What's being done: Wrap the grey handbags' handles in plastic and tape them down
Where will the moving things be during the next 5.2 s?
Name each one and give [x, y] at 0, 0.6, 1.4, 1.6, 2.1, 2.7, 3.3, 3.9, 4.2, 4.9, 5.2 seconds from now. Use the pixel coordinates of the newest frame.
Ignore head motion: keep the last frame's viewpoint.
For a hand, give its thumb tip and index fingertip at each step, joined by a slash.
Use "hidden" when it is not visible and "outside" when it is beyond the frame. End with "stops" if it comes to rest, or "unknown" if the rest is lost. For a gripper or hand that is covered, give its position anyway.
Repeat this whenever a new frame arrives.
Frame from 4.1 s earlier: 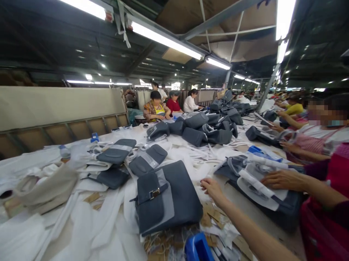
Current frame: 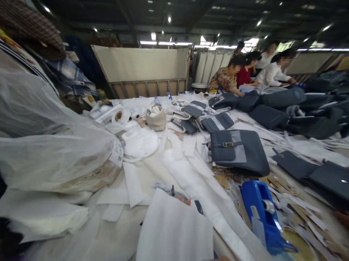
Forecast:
grey handbag with coiled, plastic-wrapped straps: [196, 210] [196, 210] outside [181, 260] outside outside outside outside outside outside outside
white foam sheet: hidden [214, 218] [240, 237] [239, 240] [240, 246] outside [240, 260] [235, 260] [234, 259] [209, 232] [192, 236]

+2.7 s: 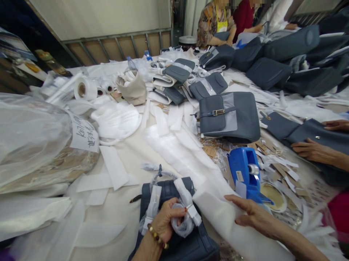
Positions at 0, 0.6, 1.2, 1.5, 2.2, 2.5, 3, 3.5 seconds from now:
grey handbag with coiled, plastic-wrapped straps: [173, 228] [174, 228] [173, 227] [174, 228] [171, 227] [174, 228] [169, 230] [170, 235]
white foam sheet: [228, 221] [223, 221] [219, 220] [218, 222] [196, 202] [180, 207] [165, 205] [161, 208]
left hand: [188, 212]/[184, 208] [188, 213]/[188, 211] [188, 211]/[188, 209] [188, 212]/[190, 210] [189, 212]/[185, 210] [190, 216]/[188, 207] [174, 210]/[172, 201] [148, 231]/[147, 223]

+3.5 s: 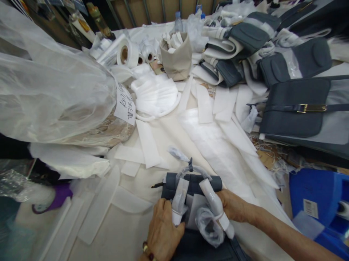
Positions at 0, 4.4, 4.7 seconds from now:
grey handbag with coiled, plastic-wrapped straps: [192, 228] [175, 230] [175, 228]
white foam sheet: [195, 208] [174, 208] [172, 206]
left hand: [176, 223]/[175, 213] [160, 222]/[152, 232] [154, 208]/[154, 220]
right hand: [208, 221]/[214, 217] [198, 211]/[195, 203] [197, 210]/[191, 200]

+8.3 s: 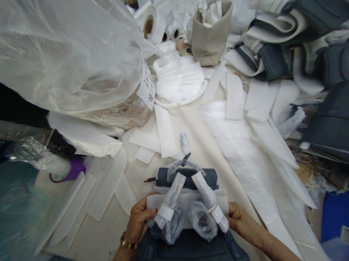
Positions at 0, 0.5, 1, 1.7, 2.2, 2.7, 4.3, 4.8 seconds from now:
grey handbag with coiled, plastic-wrapped straps: [189, 225] [189, 225] [189, 225] [189, 225] [189, 225] [189, 225] outside outside
white foam sheet: [188, 206] [189, 205] [190, 202] [191, 205] [190, 204] [190, 208] [193, 241] [194, 244]
left hand: [157, 210]/[159, 196] [154, 197]/[152, 195] [164, 194]/[161, 194] [160, 212]/[162, 203] [166, 215]/[162, 215] [171, 220]/[160, 229] outside outside
right hand: [214, 220]/[209, 224] [231, 202]/[225, 199] [218, 196]/[215, 197] [226, 212]/[221, 206] [222, 222]/[227, 225] [219, 225]/[231, 234] outside outside

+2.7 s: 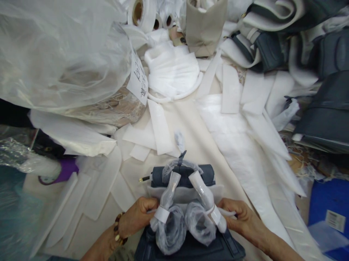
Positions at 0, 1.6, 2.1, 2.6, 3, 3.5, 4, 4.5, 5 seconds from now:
grey handbag with coiled, plastic-wrapped straps: [187, 222] outside outside outside [190, 244] [190, 228] [190, 233] [189, 229] [192, 235]
white foam sheet: [187, 203] [190, 236] [191, 239] [192, 239] [189, 221] [187, 209] [189, 206] [188, 198] [189, 202]
left hand: [168, 217]/[158, 225] outside outside unknown
right hand: [215, 218]/[227, 225] outside outside outside outside [209, 231]/[213, 239] outside/[214, 233] [212, 229]/[209, 219] [215, 226]/[216, 212]

